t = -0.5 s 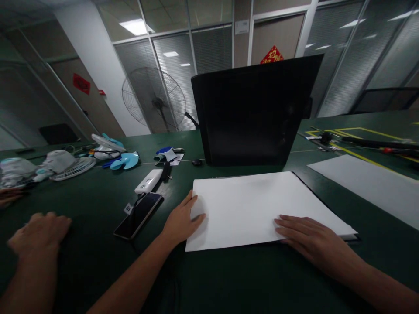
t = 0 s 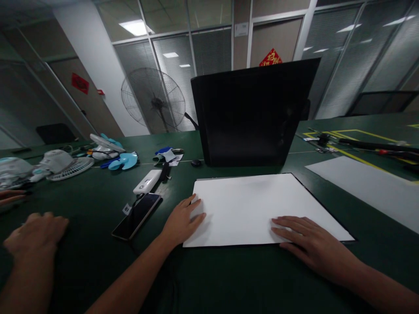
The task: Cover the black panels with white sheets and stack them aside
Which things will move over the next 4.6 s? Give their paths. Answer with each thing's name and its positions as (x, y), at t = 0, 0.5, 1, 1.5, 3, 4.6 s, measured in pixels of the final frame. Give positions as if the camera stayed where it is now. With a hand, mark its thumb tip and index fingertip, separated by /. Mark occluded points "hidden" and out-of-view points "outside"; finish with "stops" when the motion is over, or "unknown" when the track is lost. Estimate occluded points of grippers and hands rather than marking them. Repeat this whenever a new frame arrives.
opaque white sheet: (254, 209) (261, 209) (259, 206) (261, 206) (356, 177) (356, 177)
matte translucent white sheet: (372, 185) (372, 185) (372, 185) (372, 185) (345, 175) (268, 203)
left hand: (204, 214)/(201, 200) (211, 256)/(217, 210) (212, 256)/(221, 216) (211, 259)/(223, 217) (214, 251)/(224, 222) (214, 248)/(214, 210)
right hand: (286, 245)/(271, 228) (235, 182)/(234, 175) (212, 185)/(214, 178) (222, 179)/(227, 174) (355, 194)/(357, 195) (316, 200)/(318, 199)

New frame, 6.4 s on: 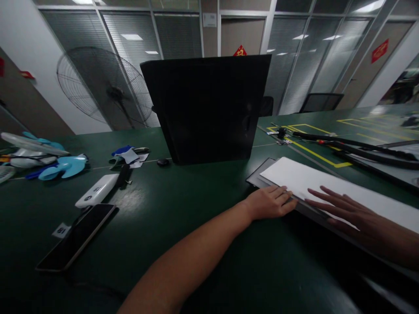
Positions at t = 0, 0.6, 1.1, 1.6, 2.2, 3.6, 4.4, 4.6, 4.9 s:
black flat panel: (321, 214) (312, 214) (234, 223) (222, 199) stops
opaque white sheet: (287, 171) (287, 171) (287, 171) (287, 171) (287, 171) (257, 198) (204, 203) (199, 204) (199, 204)
matte translucent white sheet: hidden hidden hidden hidden (306, 179) (306, 179) (306, 179) (306, 179) (314, 174)
matte translucent white sheet: (340, 194) hidden hidden (281, 174) (222, 199) (206, 208) hidden hidden hidden
left hand: (288, 206)/(295, 202) (282, 222)/(293, 216) (181, 260)/(196, 242) (191, 247)/(194, 232) (189, 243)/(193, 223) (185, 242)/(190, 221) (186, 244)/(191, 226) stops

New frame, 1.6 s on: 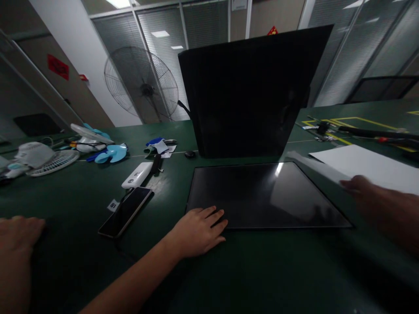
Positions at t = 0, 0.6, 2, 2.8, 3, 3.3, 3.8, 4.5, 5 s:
opaque white sheet: (373, 167) (373, 167) (323, 200) (262, 197) (256, 198) (256, 198) (256, 198) hidden hidden
matte translucent white sheet: hidden (392, 183) (392, 183) (392, 183) (392, 183) (383, 178) (348, 203) (255, 196) (256, 196)
matte translucent white sheet: (331, 174) (257, 195) (238, 203) hidden hidden hidden hidden hidden hidden
left hand: (224, 238)/(226, 224) (222, 234)/(225, 215) (217, 232)/(221, 213) (219, 235)/(223, 218) (216, 234)/(222, 216) (217, 233)/(223, 217) (215, 233)/(223, 217) (212, 232)/(202, 225) (198, 202)/(191, 185)
right hand: (342, 205)/(330, 192) (243, 228)/(236, 206) (291, 215)/(267, 200) (261, 223)/(248, 212) (311, 186)/(309, 175) (351, 188)/(357, 186) (300, 209)/(287, 199) (247, 229)/(237, 212) (259, 210)/(251, 194)

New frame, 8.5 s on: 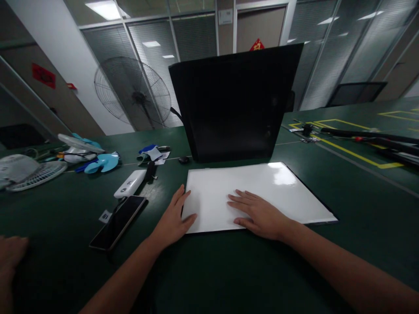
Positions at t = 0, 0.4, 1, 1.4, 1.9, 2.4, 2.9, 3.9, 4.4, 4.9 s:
black flat panel: (246, 198) (246, 198) (249, 198) (249, 192) (251, 187) (256, 185) (279, 191) (328, 205) (260, 213) (253, 202)
glossy clear film sheet: (246, 197) (247, 197) (249, 196) (249, 187) (252, 180) (256, 180) (363, 200) (363, 170) hidden hidden
left hand: (195, 214)/(191, 192) (195, 217)/(199, 200) (193, 217)/(198, 199) (205, 233)/(204, 214) (204, 216)/(210, 210) (208, 217)/(212, 217) (291, 194)/(289, 193) (269, 211)/(273, 207) (208, 257)/(224, 235) (213, 249)/(210, 234)
right hand: (235, 223)/(226, 202) (238, 241)/(227, 205) (240, 237)/(235, 233) (241, 234)/(236, 230) (245, 224)/(238, 219) (262, 216)/(253, 213) (386, 266)/(351, 237) (342, 184)/(330, 178) unknown

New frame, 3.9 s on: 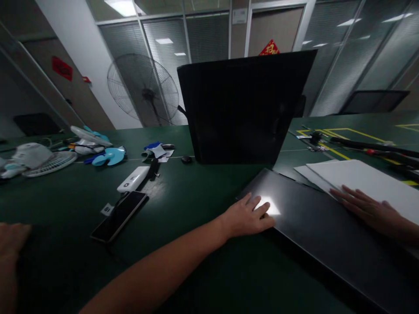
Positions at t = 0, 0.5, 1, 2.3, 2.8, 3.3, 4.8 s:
black flat panel: (327, 222) (254, 225) (244, 211) stops
matte translucent white sheet: hidden hidden (346, 179) hidden (266, 213) (242, 213) (244, 210)
glossy clear film sheet: (370, 188) hidden hidden (255, 215) hidden hidden hidden
left hand: (265, 221)/(270, 217) (201, 261)/(218, 241) (206, 254)/(204, 239) (201, 251)/(204, 232) (198, 252)/(196, 235) (194, 251)/(196, 221) (195, 250)/(196, 223)

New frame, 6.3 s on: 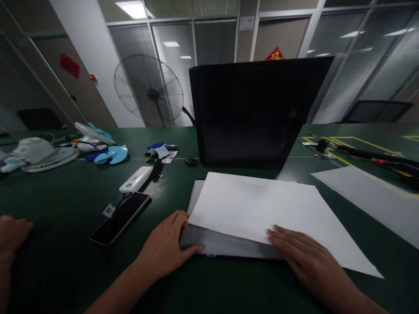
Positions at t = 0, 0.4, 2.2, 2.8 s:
opaque white sheet: (268, 214) (258, 215) (258, 218) hidden
matte translucent white sheet: (376, 196) (376, 196) (384, 211) (264, 216)
left hand: (197, 247)/(189, 229) (199, 247)/(191, 214) (200, 255)/(197, 223) (196, 254)/(188, 207)
right hand: (288, 252)/(268, 238) (280, 259)/(261, 246) (372, 235)/(365, 224) (278, 257)/(261, 239)

